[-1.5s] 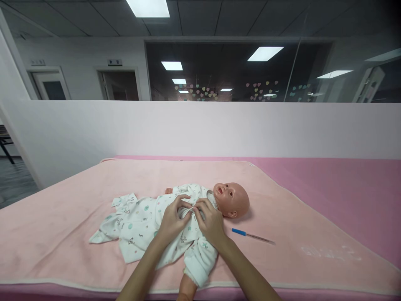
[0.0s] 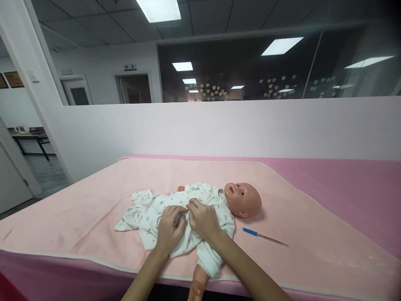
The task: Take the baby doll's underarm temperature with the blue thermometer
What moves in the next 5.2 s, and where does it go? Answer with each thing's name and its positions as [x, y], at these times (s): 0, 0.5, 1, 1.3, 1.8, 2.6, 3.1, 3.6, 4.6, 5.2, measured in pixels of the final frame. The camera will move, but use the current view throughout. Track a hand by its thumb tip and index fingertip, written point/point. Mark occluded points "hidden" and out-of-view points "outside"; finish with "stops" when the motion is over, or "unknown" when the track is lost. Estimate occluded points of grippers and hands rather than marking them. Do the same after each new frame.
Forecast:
blue-tipped thermometer: [264, 237] [264, 237] [264, 237] [264, 237] [264, 237] [264, 237] [264, 237] [264, 237] [268, 232] [240, 211]
left hand: [183, 217]/[188, 215] [181, 219]/[187, 218] [186, 223]/[190, 218] [185, 222]/[189, 217] [185, 216]/[188, 214] [185, 210]/[185, 207] [185, 211]/[188, 208] [183, 210]/[184, 207] [181, 211]/[184, 211] [181, 210]/[184, 211]
right hand: [196, 213]/[189, 211] [194, 215]/[191, 216] [197, 215]/[191, 217] [196, 213]/[191, 215] [195, 209]/[191, 211] [196, 207]/[191, 206] [196, 207]/[191, 206] [218, 212]/[212, 210] [271, 220]/[274, 220] [253, 194]/[267, 216]

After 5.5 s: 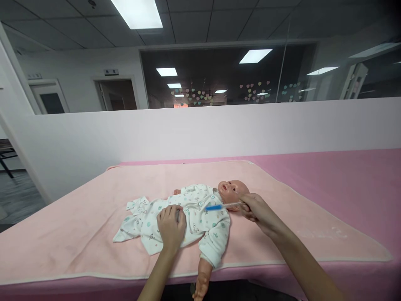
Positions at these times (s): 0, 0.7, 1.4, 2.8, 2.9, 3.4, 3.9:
blue-tipped thermometer: [233, 204] [230, 203] [244, 199] [224, 204] [235, 185] [225, 204] [229, 208]

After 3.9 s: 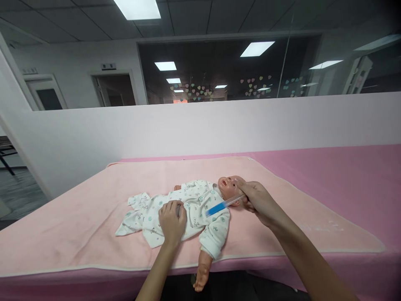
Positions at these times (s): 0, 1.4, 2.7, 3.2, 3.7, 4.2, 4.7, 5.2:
blue-tipped thermometer: [229, 202] [248, 221] stops
left hand: [181, 207]/[184, 207] [215, 195]/[216, 194] [201, 197]/[201, 192] [198, 202]/[200, 198] [198, 202]/[199, 198] [197, 201]/[198, 198] [197, 201]/[199, 197] [183, 210]/[185, 206]
right hand: [232, 179]/[246, 198] [255, 206]/[260, 215] [214, 191]/[210, 194] [207, 201]/[199, 191] [206, 201]/[199, 193] [203, 201]/[199, 199] stops

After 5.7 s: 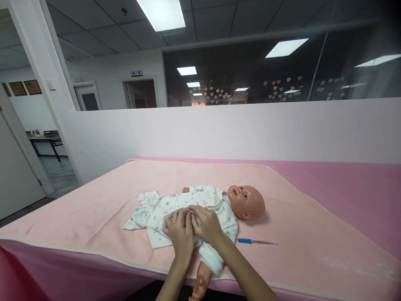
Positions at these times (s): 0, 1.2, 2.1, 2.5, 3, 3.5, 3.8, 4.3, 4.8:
blue-tipped thermometer: [258, 242] [258, 242] [258, 242] [256, 239] [246, 197] [215, 184] hidden hidden hidden
left hand: [188, 214]/[191, 212] [187, 213]/[192, 211] [203, 191]/[205, 189] [221, 209]/[222, 204] unknown
right hand: [194, 215]/[187, 208] [194, 212]/[190, 208] [274, 241]/[266, 233] [275, 243]/[270, 240] [265, 202]/[259, 199] [224, 183]/[219, 187] [218, 189]/[213, 188] [210, 183]/[207, 181] [219, 188]/[215, 186]

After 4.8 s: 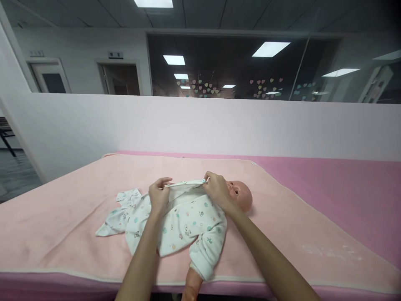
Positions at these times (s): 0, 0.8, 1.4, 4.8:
left hand: [169, 189]/[172, 179] [188, 179]/[191, 174] [193, 184]/[188, 184] [192, 174]/[197, 180]
right hand: [208, 185]/[204, 183] [225, 196]/[219, 197] [242, 180]/[238, 184] [216, 184]/[214, 188]

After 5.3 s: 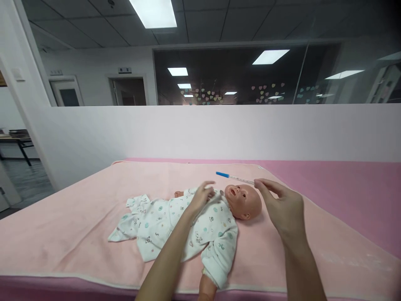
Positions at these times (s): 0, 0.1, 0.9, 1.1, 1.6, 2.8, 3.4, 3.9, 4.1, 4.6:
blue-tipped thermometer: [236, 178] [231, 181] [272, 245] [272, 241] stops
left hand: [212, 188]/[215, 187] [220, 196]/[222, 194] [215, 186]/[214, 186] [217, 188]/[215, 184] [216, 188]/[216, 184] [218, 195]/[221, 195] [216, 198]/[220, 188] [212, 195]/[214, 185] [208, 204]/[211, 191] [199, 201]/[201, 199]
right hand: [249, 183]/[246, 183] [257, 184]/[255, 183] [295, 245]/[290, 244] [260, 216]/[255, 214] [225, 202]/[219, 197] [221, 198]/[216, 195] [220, 201]/[215, 197] [221, 197]/[217, 194] [222, 198]/[217, 194] [206, 207]/[199, 201]

